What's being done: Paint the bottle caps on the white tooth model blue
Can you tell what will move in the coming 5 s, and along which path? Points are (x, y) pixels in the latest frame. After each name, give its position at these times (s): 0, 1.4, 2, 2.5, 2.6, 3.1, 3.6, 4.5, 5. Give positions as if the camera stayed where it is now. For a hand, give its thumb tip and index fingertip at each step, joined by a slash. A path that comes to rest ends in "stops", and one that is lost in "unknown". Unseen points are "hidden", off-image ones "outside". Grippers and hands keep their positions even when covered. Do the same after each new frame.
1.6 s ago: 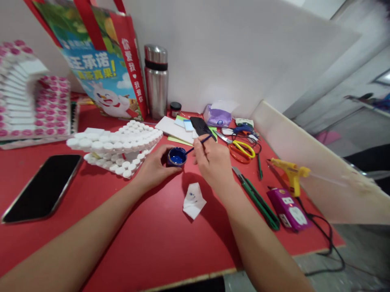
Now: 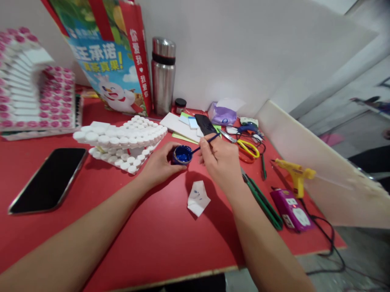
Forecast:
right hand: (200, 139)/(200, 150) (195, 144)/(192, 149) (194, 144)/(192, 154) (191, 145)/(189, 153) (195, 144)/(193, 155) (196, 143)/(196, 153) (203, 140)/(203, 149) (202, 137)/(200, 145) (201, 138)/(201, 151)

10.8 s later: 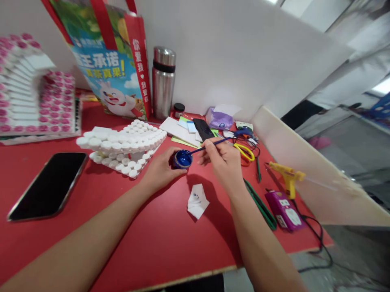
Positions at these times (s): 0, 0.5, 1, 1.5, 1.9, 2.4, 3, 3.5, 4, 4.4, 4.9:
thin blue paintbrush: (208, 147) (202, 145) (205, 142) (207, 139) (202, 141) (201, 141) (205, 142) (198, 142) (207, 140) (204, 139) (209, 138)
right hand: (204, 141)/(202, 150) (197, 140)/(199, 151) (204, 135)/(204, 145) (204, 133)/(204, 142) (200, 135)/(201, 145) (196, 135)/(197, 143) (204, 136)/(204, 145) (197, 135)/(199, 146) (205, 131)/(206, 142) (199, 130)/(203, 143) (207, 127)/(210, 141)

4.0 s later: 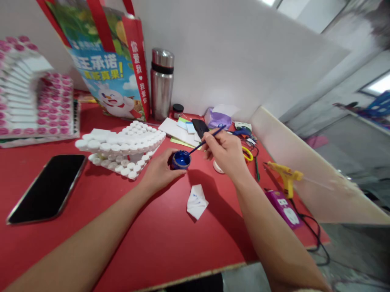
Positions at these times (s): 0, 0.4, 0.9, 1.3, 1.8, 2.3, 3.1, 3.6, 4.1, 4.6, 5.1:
thin blue paintbrush: (205, 141) (202, 141) (207, 140) (206, 139) (211, 142) (217, 147) (217, 150) stops
white bottle-cap tooth model: (123, 148) (123, 148) (123, 148) (123, 148) (123, 148) (123, 148) (123, 148) (123, 148) (131, 152) (137, 154) (142, 155)
left hand: (184, 170)/(182, 156) (184, 170)/(182, 156) (184, 170)/(183, 156) (184, 170)/(181, 156) (185, 170)/(180, 156) (186, 166)/(174, 140) (185, 168)/(173, 138) (141, 133)/(128, 114) unknown
right hand: (203, 133)/(204, 143) (197, 132)/(201, 144) (205, 128)/(208, 142) (203, 128)/(205, 140) (215, 127)/(214, 140) (223, 139)/(219, 146) (218, 143)/(215, 149) (217, 144)/(215, 150) (213, 147)/(209, 151) (214, 146)/(209, 151) (216, 145)/(211, 151)

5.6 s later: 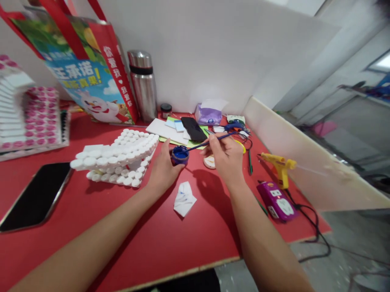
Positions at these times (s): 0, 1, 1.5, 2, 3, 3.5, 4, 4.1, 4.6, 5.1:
small blue paint jar: (180, 156) (188, 153) (188, 153) (190, 152) (186, 155) stops
thin blue paintbrush: (209, 142) (219, 138) (218, 138) (221, 137) (210, 142) (207, 143) (208, 144) (207, 142) (209, 140) (211, 140)
right hand: (209, 133)/(207, 142) (216, 131)/(217, 142) (217, 129)/(217, 141) (220, 129)/(219, 139) (208, 139)/(206, 143) (205, 141)/(203, 146) (204, 141)/(202, 145) (202, 140)/(202, 144) (206, 136)/(207, 142) (206, 135)/(206, 139)

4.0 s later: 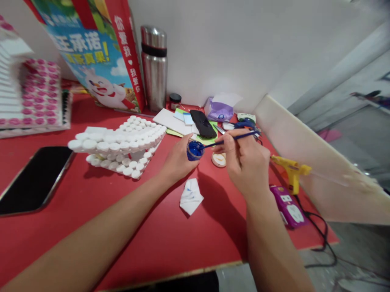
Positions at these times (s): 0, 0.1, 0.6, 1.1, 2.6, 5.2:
small blue paint jar: (195, 151) (195, 150) (195, 151) (196, 151) (195, 150) (191, 144)
thin blue paintbrush: (227, 140) (226, 138) (228, 137) (228, 136) (246, 134) (198, 146)
left hand: (198, 159)/(194, 134) (198, 158)/(194, 135) (198, 159)/(195, 135) (198, 159)/(195, 135) (198, 159)/(192, 133) (79, 104)/(85, 108)
right hand: (224, 136)/(219, 141) (221, 135)/(219, 140) (225, 131)/(224, 138) (224, 130)/(222, 135) (254, 122)/(246, 131) (201, 133)/(200, 143)

